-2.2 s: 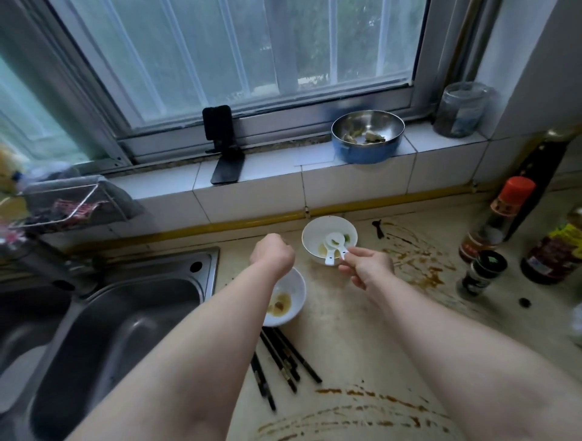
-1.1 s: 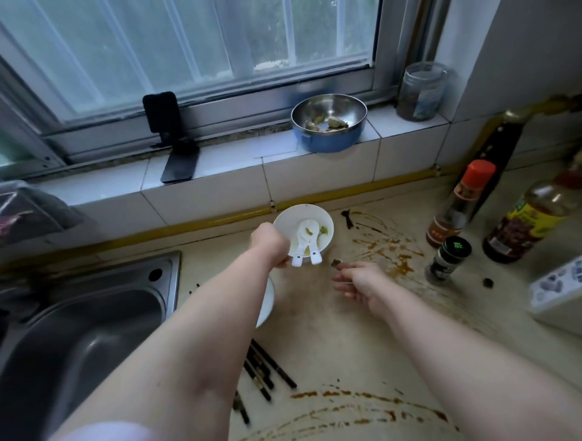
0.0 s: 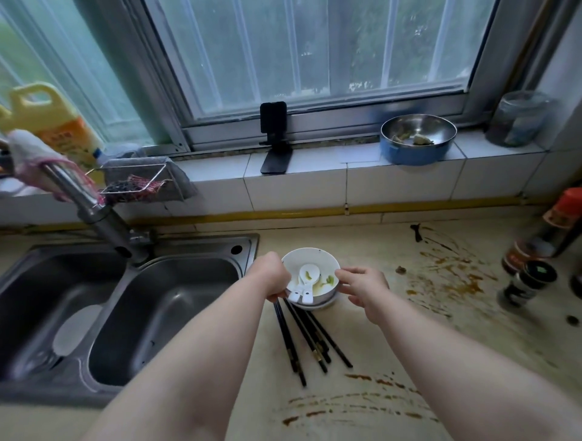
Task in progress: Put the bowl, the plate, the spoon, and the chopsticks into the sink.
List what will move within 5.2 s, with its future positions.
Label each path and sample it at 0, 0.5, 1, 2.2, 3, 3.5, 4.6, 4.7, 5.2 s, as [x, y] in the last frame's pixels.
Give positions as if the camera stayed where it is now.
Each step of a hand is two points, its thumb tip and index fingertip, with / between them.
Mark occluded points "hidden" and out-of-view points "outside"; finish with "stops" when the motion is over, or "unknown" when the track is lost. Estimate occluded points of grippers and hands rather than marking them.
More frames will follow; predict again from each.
white bowl with green food bits: [310, 275] [310, 275] [301, 272] [35, 312] [66, 324] [71, 325] stops
white bowl with sauce residue: [312, 303] [312, 303] [310, 298] [57, 337] [74, 349] stops
pair of white ceramic spoons: [306, 282] [307, 283] [300, 281] [42, 320] [71, 332] [78, 332] stops
bunch of black chopsticks: [308, 335] [308, 335] [308, 335] [308, 335] [308, 335] [308, 335] [308, 335] [308, 335] [295, 318]
left hand: [276, 275]/[284, 278] [281, 276]/[282, 283] [273, 286]/[284, 277] [2, 330]/[21, 323] [47, 340]/[57, 339] [45, 331]/[42, 335] [183, 285]/[190, 289] [210, 293]/[218, 299] [254, 314]/[264, 316]
right hand: [335, 273]/[338, 272] [339, 274]/[335, 269] [335, 268]/[327, 268] [51, 321]/[55, 312] [80, 323]/[73, 322] [72, 314]/[81, 304] [244, 309]/[243, 298] [269, 317]/[278, 303] [282, 343]/[320, 318]

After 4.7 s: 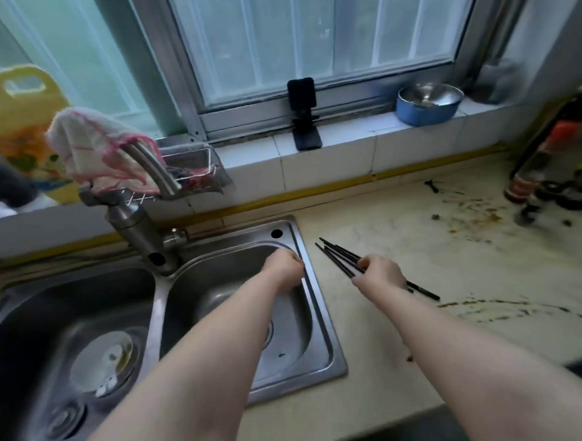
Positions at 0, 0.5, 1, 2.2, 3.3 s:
bunch of black chopsticks: [351, 260] [369, 276] [358, 267] [304, 251] [244, 268]
left hand: [292, 269]/[305, 272] [337, 279]/[346, 279] [329, 279]/[333, 275] [317, 244]/[315, 253] [225, 252]/[231, 249]
right hand: [358, 276]/[358, 263] [374, 297]/[395, 268] [384, 280]/[383, 263] [332, 273]/[338, 265] [294, 267]/[288, 279]

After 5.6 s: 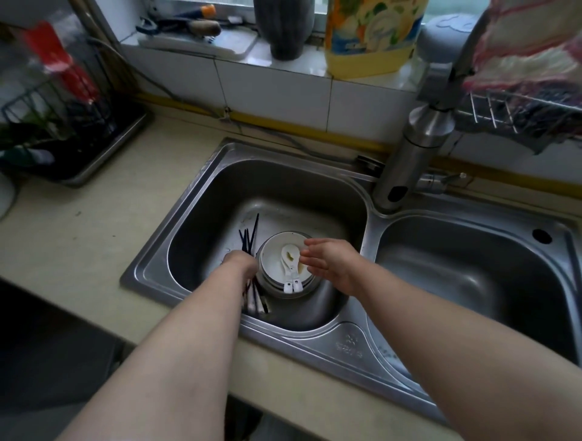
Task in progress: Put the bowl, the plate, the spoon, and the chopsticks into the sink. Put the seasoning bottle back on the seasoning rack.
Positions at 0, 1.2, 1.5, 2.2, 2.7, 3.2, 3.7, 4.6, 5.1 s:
bunch of black chopsticks: [252, 273] [274, 278] stops
left hand: [252, 266]/[243, 264] outside outside outside outside outside outside outside outside
right hand: [308, 252]/[302, 244] outside outside outside outside outside outside outside outside

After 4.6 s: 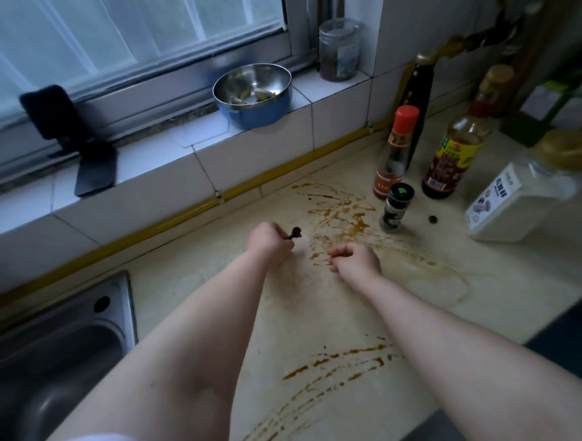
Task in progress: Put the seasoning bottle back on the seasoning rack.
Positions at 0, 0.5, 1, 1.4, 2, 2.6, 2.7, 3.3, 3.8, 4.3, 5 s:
long dark food scrap: [294, 234] [341, 293] [446, 304] [495, 279] [492, 267] [383, 291] [353, 313] outside outside outside hidden
small brown food scrap: hidden hidden [445, 311] [464, 295] [489, 274] [382, 296] [353, 318] hidden hidden hidden hidden
small round dark food scrap: [433, 219] [433, 219] [433, 219] hidden hidden [365, 277] [338, 294] hidden hidden hidden hidden
left hand: [289, 243]/[287, 240] [339, 289]/[328, 284] [394, 258]/[394, 257] [442, 227]/[445, 208] [447, 232]/[446, 231] [370, 271]/[368, 272] [311, 284]/[315, 286] outside outside outside outside
right hand: [335, 259]/[327, 254] [353, 270]/[323, 289] [443, 283]/[436, 282] [483, 262]/[480, 262] [480, 251]/[482, 249] [379, 265]/[370, 280] [349, 289]/[341, 300] outside outside outside outside

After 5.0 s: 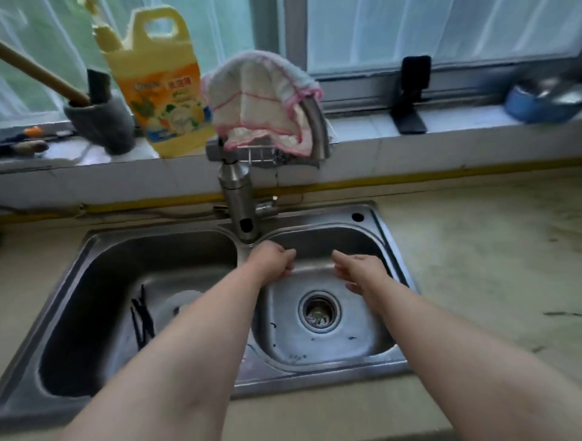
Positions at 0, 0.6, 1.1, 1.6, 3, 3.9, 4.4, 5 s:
left hand: [293, 250]/[291, 268] [551, 262]/[579, 273] outside outside outside outside outside outside
right hand: [330, 252]/[334, 260] outside outside outside outside outside outside outside

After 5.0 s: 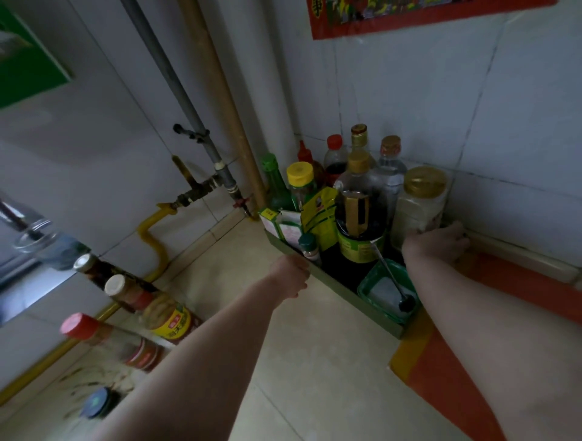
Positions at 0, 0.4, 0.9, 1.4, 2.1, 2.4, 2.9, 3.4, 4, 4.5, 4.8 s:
soy sauce bottle with yellow and red label: [164, 315] [164, 315] [164, 315] [165, 320] [165, 321] [194, 322] [228, 313] [296, 298] [361, 274] [365, 269] [392, 244]
tall dark bottle with gold cap: [105, 276] [105, 276] [105, 276] [105, 276] [118, 306] [119, 305] [147, 304] [246, 284] [319, 238] [320, 237] [315, 243]
left hand: [304, 274]/[308, 270] [256, 307]/[270, 301] [124, 356]/[123, 368] [76, 341]/[69, 361] [99, 287]/[86, 278] [113, 279]/[96, 285] [149, 265]/[134, 264] [245, 222]/[237, 226] [329, 190]/[313, 190] [332, 211]/[314, 198] [313, 175]/[301, 194]
right hand: [416, 231]/[458, 224] [330, 243]/[331, 239] [157, 316]/[161, 283] [124, 306]/[139, 292] [120, 304]/[138, 291] [153, 306]/[169, 292] [193, 293]/[207, 279] [257, 254]/[276, 246] [347, 223]/[360, 217] [357, 218]/[369, 217] [381, 195]/[397, 197]

